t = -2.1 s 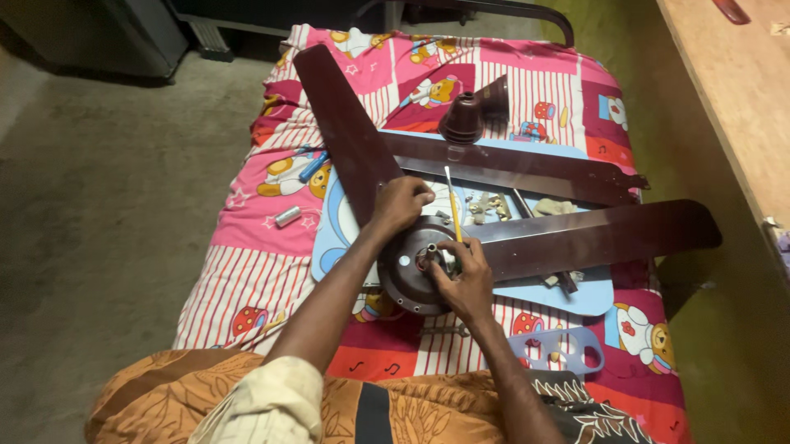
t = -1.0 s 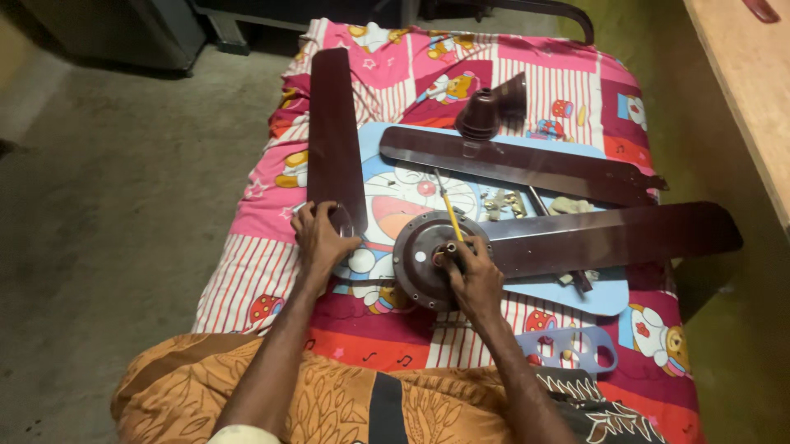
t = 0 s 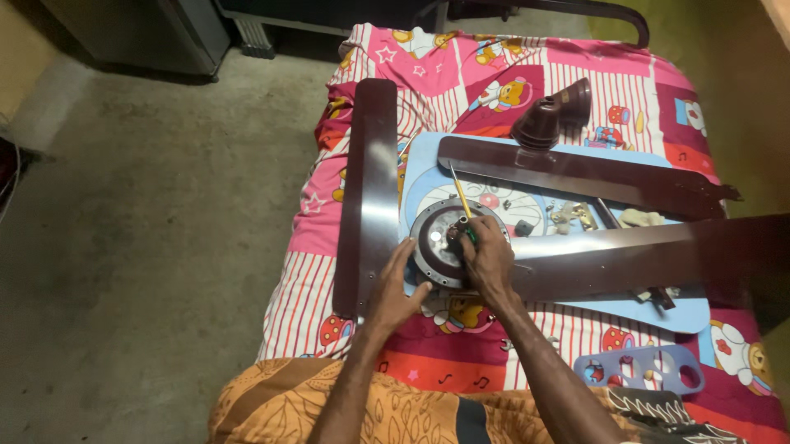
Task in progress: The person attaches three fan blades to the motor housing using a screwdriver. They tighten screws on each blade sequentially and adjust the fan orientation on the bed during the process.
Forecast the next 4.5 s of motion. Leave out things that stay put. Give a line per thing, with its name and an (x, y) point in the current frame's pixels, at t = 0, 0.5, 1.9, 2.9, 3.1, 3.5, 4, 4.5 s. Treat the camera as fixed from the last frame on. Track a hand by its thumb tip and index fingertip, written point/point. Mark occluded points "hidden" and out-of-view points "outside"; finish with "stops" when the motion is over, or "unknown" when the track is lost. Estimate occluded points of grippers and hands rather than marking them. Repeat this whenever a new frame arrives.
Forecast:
screwdriver with green handle and yellow shaft: (465, 207) (526, 256) (533, 276) (458, 272) (456, 267) (457, 272) stops
left hand: (431, 287)/(412, 239) (467, 300)/(430, 231) (427, 279)/(426, 249) (446, 287)/(442, 279) (449, 292)/(446, 280) stops
right hand: (462, 236)/(465, 228) (526, 277)/(536, 263) (539, 298)/(540, 280) (437, 259)/(461, 250) (433, 250)/(457, 245) (439, 265)/(458, 250) (442, 260)/(461, 253) (443, 260)/(461, 252)

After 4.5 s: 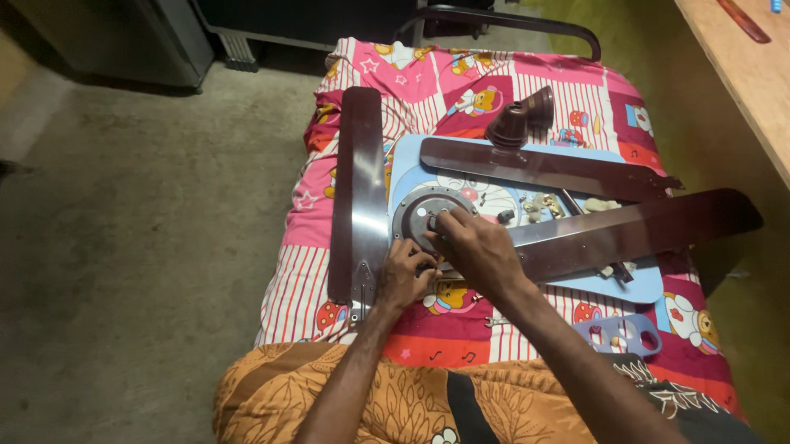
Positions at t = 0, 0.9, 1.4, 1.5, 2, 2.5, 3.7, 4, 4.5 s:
left hand: (438, 274)/(431, 266) (438, 268)/(429, 249) (436, 274)/(433, 263) (433, 273)/(434, 258) (431, 274)/(426, 263) (435, 280)/(433, 261) stops
right hand: (428, 236)/(444, 229) (410, 221)/(414, 253) (409, 205)/(424, 234) (409, 200)/(422, 220) (419, 242)/(418, 234) (434, 260)/(419, 242) (438, 263)/(419, 242) (434, 248)/(432, 230) (453, 256)/(438, 231)

